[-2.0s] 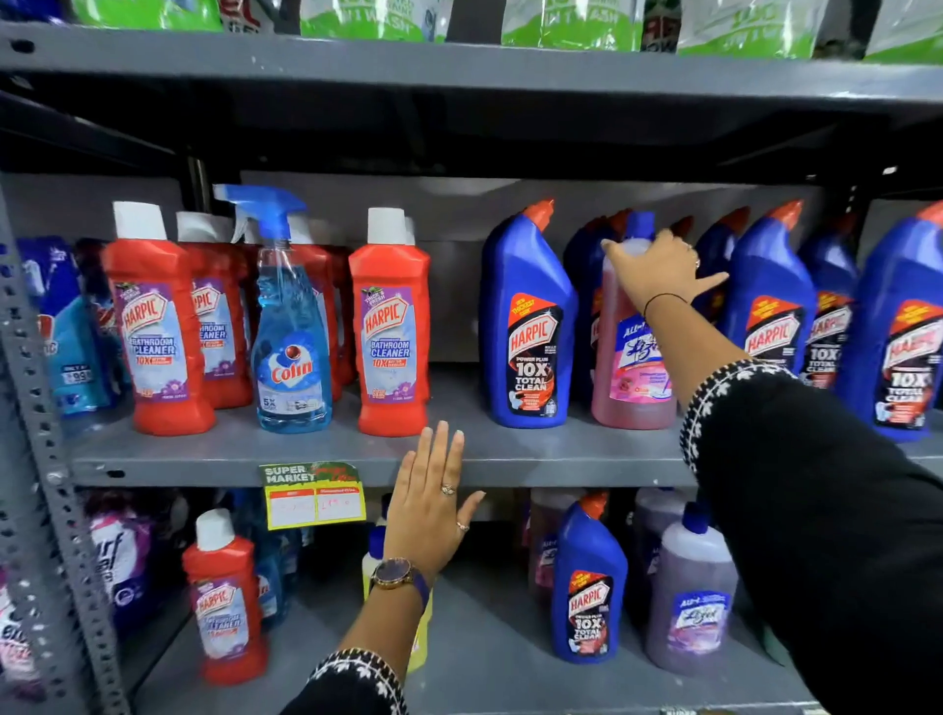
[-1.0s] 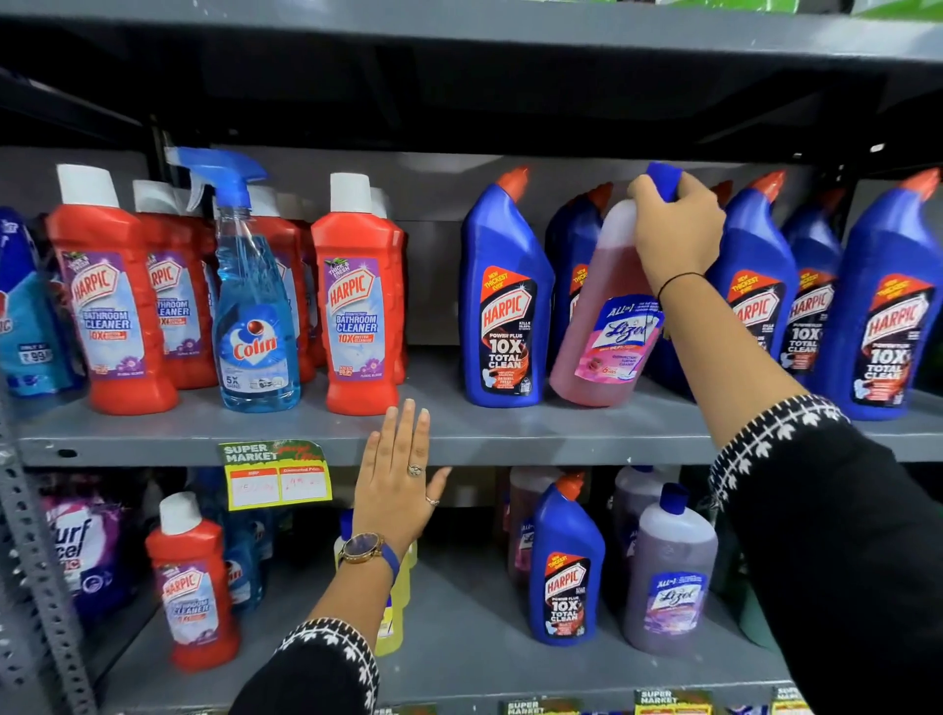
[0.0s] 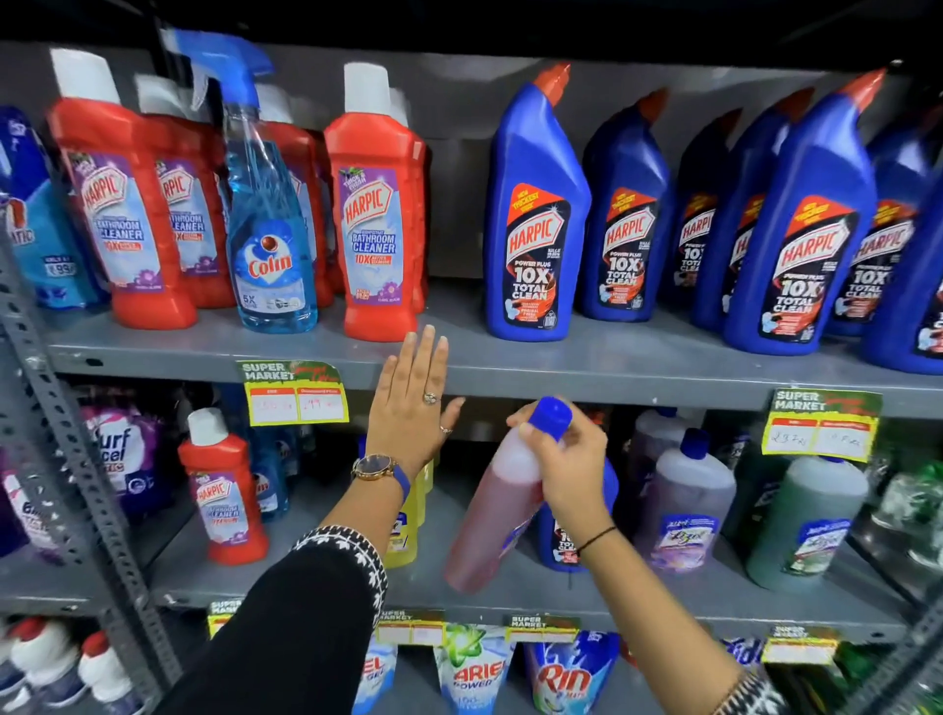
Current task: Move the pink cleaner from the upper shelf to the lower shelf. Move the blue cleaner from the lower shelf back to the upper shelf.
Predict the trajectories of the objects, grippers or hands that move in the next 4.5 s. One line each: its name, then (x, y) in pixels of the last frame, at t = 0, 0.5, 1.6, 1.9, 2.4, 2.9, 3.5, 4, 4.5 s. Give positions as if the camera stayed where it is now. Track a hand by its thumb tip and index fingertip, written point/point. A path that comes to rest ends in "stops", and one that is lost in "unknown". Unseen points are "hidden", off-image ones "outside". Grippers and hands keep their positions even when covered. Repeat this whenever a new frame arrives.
pink Lizol cleaner bottle: (504, 501) (485, 493) (494, 503) stops
blue Harpic toilet cleaner bottle: (561, 519) (561, 519) (569, 498) (569, 503) (589, 491) (676, 291) (675, 237) (675, 231) (665, 228)
right hand: (523, 429)/(516, 423) (487, 420)/(497, 434) (546, 427)/(590, 434) (555, 451)/(581, 455) (585, 427)/(603, 433) (757, 119)/(750, 158) (672, 69)/(687, 110) (603, 280)/(739, 223) (601, 282)/(727, 215)

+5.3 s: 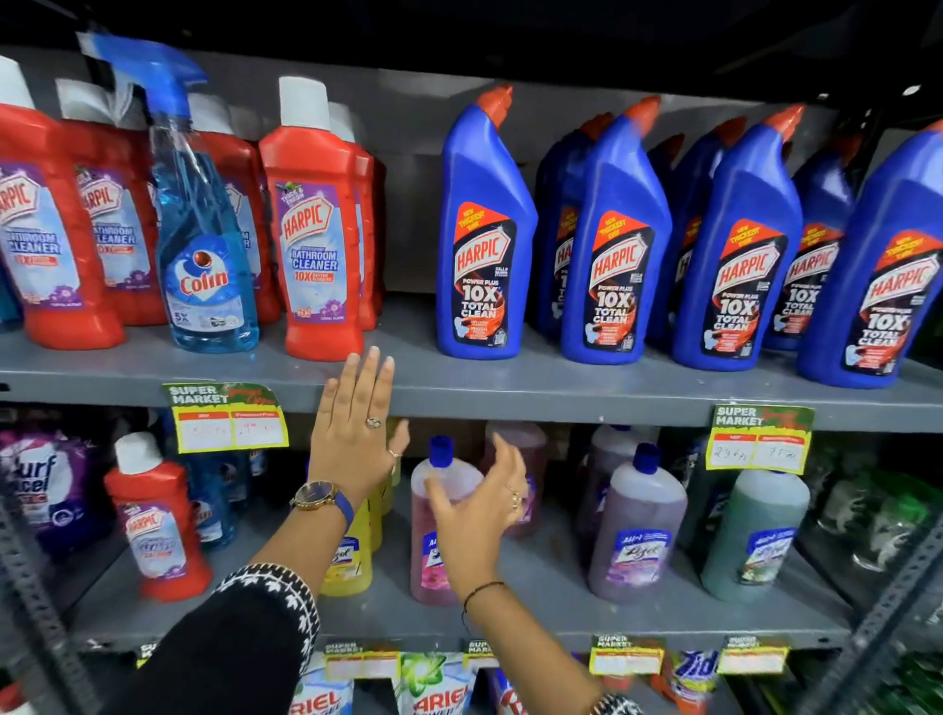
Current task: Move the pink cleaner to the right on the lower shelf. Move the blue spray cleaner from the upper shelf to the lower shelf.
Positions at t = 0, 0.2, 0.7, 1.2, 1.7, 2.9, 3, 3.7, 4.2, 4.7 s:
pink Lizol cleaner bottle: (439, 526) (435, 525) (475, 514) (508, 513) (504, 515) (461, 519) stops
blue Colin spray bottle: (200, 218) (200, 218) (200, 218) (200, 218) (200, 218) (201, 213) (210, 215) (26, 207) (66, 475) (247, 516)
left hand: (397, 410)/(384, 349) (396, 410)/(384, 351) (397, 411)/(385, 351) (399, 412)/(381, 350) (364, 416)/(349, 348) outside stops
right hand: (427, 469)/(493, 433) (391, 492)/(462, 453) (447, 478)/(496, 456) (483, 484)/(528, 455) (480, 499)/(543, 457) (145, 254)/(239, 226) (164, 271)/(251, 238) outside/(106, 228) (1, 542)/(119, 458) (194, 548)/(271, 524)

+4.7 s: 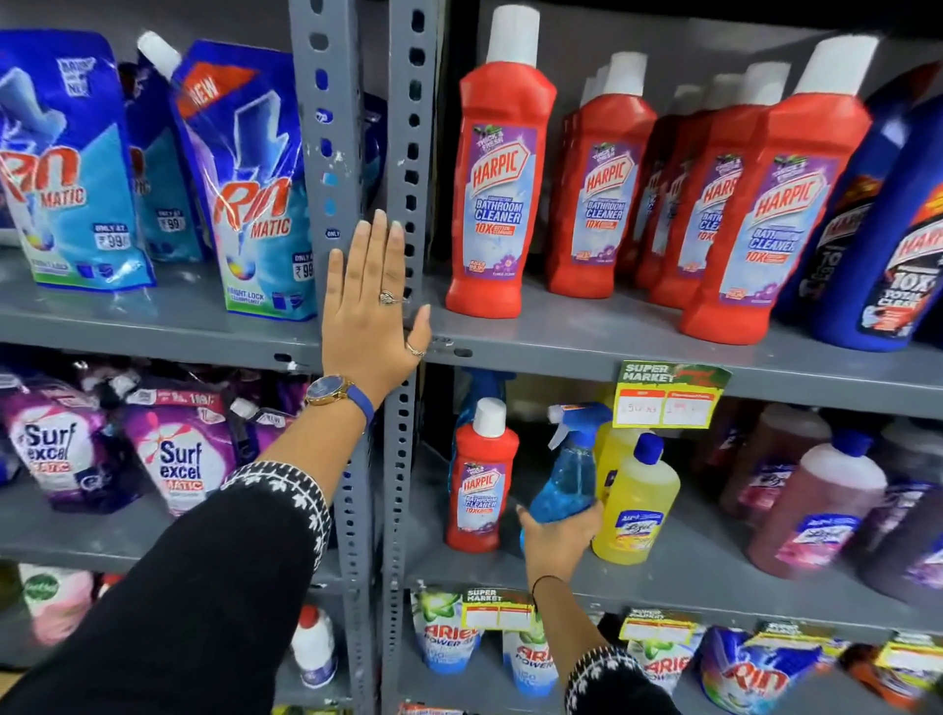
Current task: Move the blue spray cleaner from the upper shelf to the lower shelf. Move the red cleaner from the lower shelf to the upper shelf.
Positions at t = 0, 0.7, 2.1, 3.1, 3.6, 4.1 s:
red Harpic bathroom cleaner bottle: (480, 479) (480, 479) (490, 424) (618, 183) (613, 181) (617, 189)
right hand: (512, 508)/(578, 492) (506, 507)/(584, 496) (433, 453)/(507, 412) (554, 227)/(675, 199) (549, 252)/(655, 202) (561, 257)/(663, 205)

